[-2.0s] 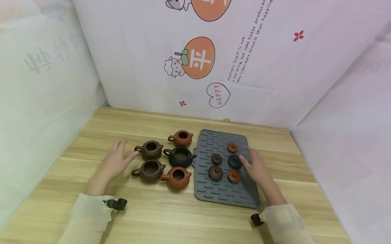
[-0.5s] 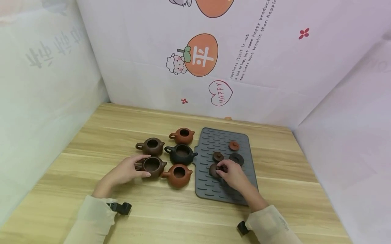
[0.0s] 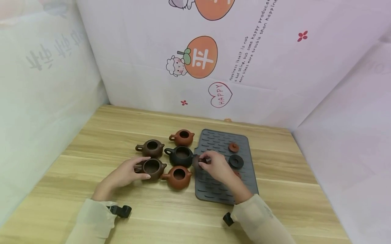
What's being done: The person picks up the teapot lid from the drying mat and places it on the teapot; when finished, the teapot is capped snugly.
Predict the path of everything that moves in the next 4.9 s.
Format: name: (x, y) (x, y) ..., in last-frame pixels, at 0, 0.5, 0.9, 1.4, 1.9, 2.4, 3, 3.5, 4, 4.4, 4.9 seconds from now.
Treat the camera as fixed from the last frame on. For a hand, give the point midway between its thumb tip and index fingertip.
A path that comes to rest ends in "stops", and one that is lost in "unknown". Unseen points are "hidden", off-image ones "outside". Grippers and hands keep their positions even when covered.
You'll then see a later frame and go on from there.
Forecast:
large brown teapot lid: (199, 161) (176, 158) (154, 163) (150, 165) stops
right hand: (203, 162) (178, 159) (159, 162) (154, 163) (153, 164) (153, 165) (183, 153) (219, 160) (238, 170) (238, 175) (233, 171)

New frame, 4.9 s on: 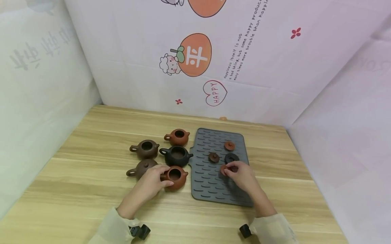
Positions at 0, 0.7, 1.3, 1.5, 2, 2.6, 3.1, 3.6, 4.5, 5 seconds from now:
large red clay teapot lid: (226, 170) (192, 166) (176, 172) stops
small brown teapot lid: (214, 157) (214, 157) (214, 157) (214, 157) (214, 157) (214, 157) (214, 157) (213, 156) (161, 138) (146, 144)
right hand: (230, 170) (195, 167) (179, 173) (177, 173) (177, 173) (209, 155) (215, 155) (217, 155) (164, 137) (149, 143)

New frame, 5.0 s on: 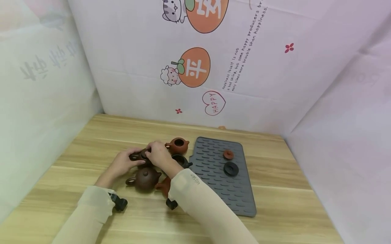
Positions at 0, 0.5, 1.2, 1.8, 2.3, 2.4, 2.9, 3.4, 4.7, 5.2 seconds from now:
black teapot lid: (231, 169) (231, 169) (231, 169) (231, 169) (230, 169) (230, 169) (230, 168) (218, 161) (176, 162) (177, 161)
left hand: (148, 156) (148, 155) (166, 154) (174, 160) (176, 161) (176, 161) (177, 161) (177, 161) (176, 161) (176, 151)
right hand: (149, 152) (148, 152) (189, 146) (226, 158) (235, 165) (235, 166) (236, 168) (223, 160) (180, 159) (188, 156)

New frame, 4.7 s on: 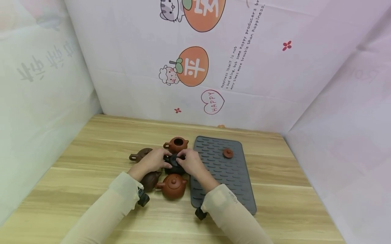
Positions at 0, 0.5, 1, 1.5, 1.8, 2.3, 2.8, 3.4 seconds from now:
small red clay teapot lid: (228, 153) (228, 153) (228, 152) (228, 152) (228, 152) (219, 148) (195, 139) (178, 140)
left hand: (176, 161) (176, 151) (178, 139) (179, 143) stops
right hand: (179, 159) (188, 155) (219, 148) (231, 151) (231, 151) (222, 147) (198, 138) (182, 138)

